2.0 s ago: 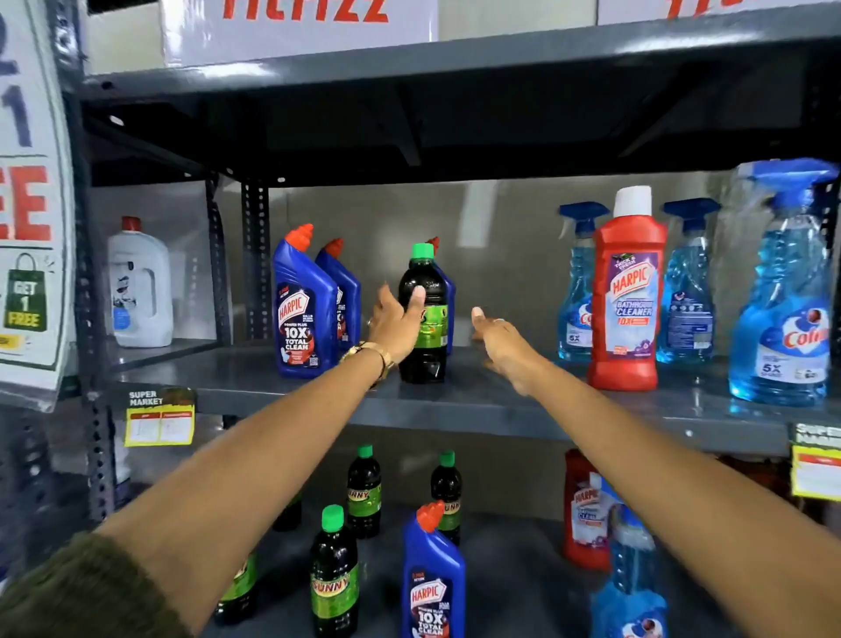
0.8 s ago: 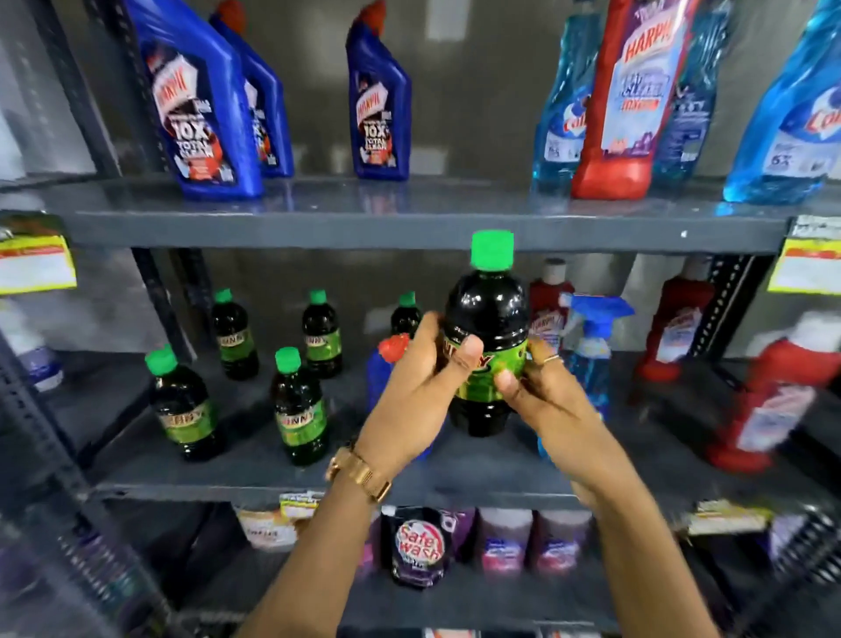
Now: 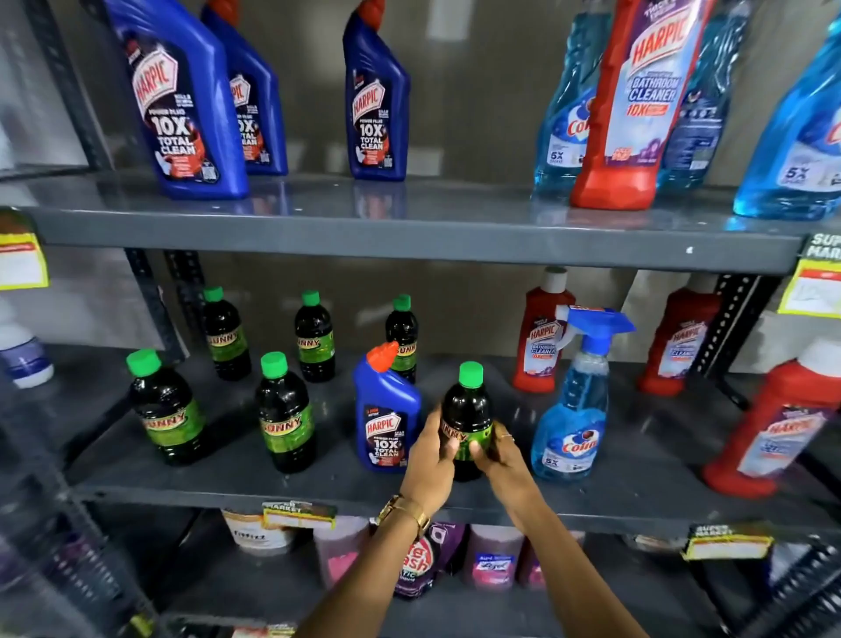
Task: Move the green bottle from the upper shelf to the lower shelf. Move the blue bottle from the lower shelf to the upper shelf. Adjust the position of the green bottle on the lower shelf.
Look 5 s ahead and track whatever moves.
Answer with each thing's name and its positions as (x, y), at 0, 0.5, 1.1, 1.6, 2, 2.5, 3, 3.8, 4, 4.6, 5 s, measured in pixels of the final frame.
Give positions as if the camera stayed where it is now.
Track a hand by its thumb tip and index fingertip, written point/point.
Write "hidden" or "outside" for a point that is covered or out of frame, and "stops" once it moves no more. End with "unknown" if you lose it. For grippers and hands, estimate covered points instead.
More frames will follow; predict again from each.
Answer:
dark bottle with green cap and label: (467, 424) (449, 432) (449, 432) (449, 432) (449, 432) (449, 432) (449, 432) (449, 432) (449, 432) (466, 421) (402, 422)
blue Harpic toilet cleaner bottle: (386, 412) (386, 412) (373, 446) (369, 327) outside (379, 79) (377, 86) (378, 102) stops
left hand: (454, 443)/(448, 402) (368, 433)/(353, 432) (360, 461)/(363, 464) (334, 372)/(348, 355) (344, 59)/(352, 76) (347, 95)/(343, 119) (353, 154)/(344, 126) (358, 142)/(301, 69) (398, 293)/(374, 244) (474, 438)/(458, 408) (408, 435)/(399, 407)
right hand: (469, 448)/(474, 427) (410, 458)/(417, 448) (399, 478)/(414, 452) (406, 398)/(425, 355) (436, 104)/(456, 76) (403, 136)/(418, 117) (399, 142)/(419, 120) (413, 154)/(445, 96) (443, 279)/(436, 253) (462, 463)/(478, 428) (398, 463)/(415, 432)

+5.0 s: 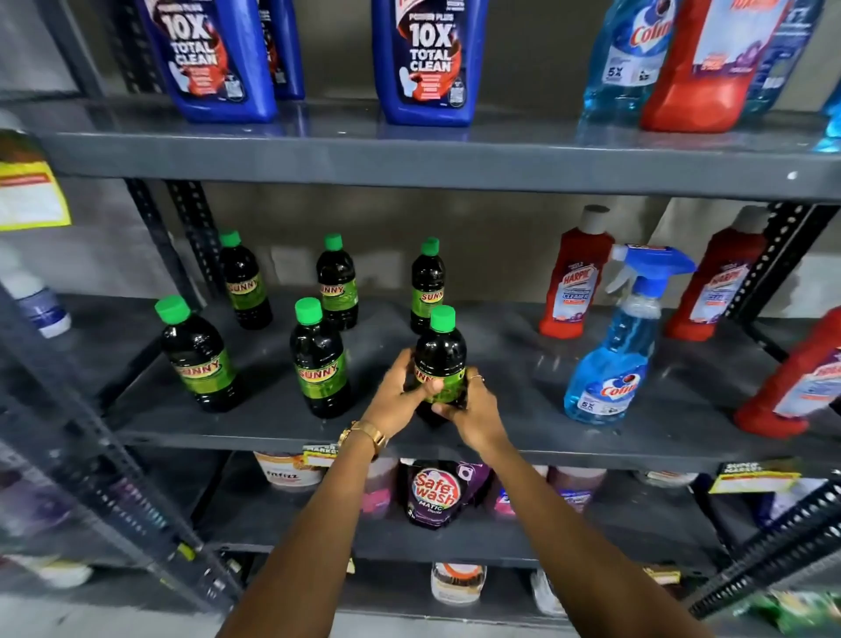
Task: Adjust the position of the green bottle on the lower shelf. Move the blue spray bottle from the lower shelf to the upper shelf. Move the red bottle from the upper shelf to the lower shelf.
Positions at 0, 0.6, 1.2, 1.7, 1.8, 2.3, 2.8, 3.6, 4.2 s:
blue Colin spray bottle: (622, 342) (622, 342) (626, 343) (635, 356) (653, 347) outside outside (507, 0) (507, 0)
red Harpic bathroom cleaner bottle: (716, 37) (716, 37) (716, 37) (716, 37) (716, 37) (716, 37) (716, 37) outside outside
left hand: (450, 381)/(437, 353) (432, 382)/(406, 336) (604, 374)/(587, 351) (627, 398)/(605, 380) (654, 397)/(627, 376) outside outside outside (835, 15)/outside
right hand: (435, 408)/(451, 378) (441, 414)/(456, 374) (622, 379)/(625, 357) (642, 410)/(640, 386) (663, 409)/(663, 379) outside (651, 13)/outside (775, 26)/outside outside/(830, 22)

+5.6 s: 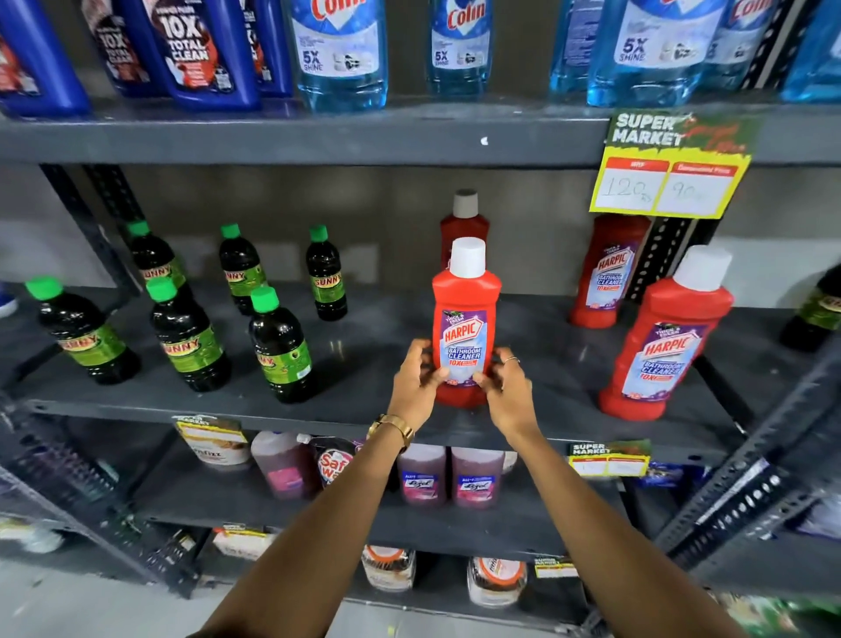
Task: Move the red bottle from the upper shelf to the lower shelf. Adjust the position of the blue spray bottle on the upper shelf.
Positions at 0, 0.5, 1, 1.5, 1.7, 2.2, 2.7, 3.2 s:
blue Colin spray bottle: (338, 20) (338, 20) (338, 20) (338, 20) (338, 20) outside outside outside
left hand: (445, 370)/(439, 350) (447, 370)/(437, 351) (446, 371)/(440, 354) (412, 324)/(407, 307) (364, 206)/(370, 190) (315, 15)/outside (380, 48)/outside (428, 51)/outside
right hand: (479, 376)/(487, 353) (477, 378)/(488, 355) (475, 379)/(486, 358) (492, 326)/(482, 321) (460, 203)/(434, 209) outside (408, 46)/(426, 25) (464, 48)/(475, 24)

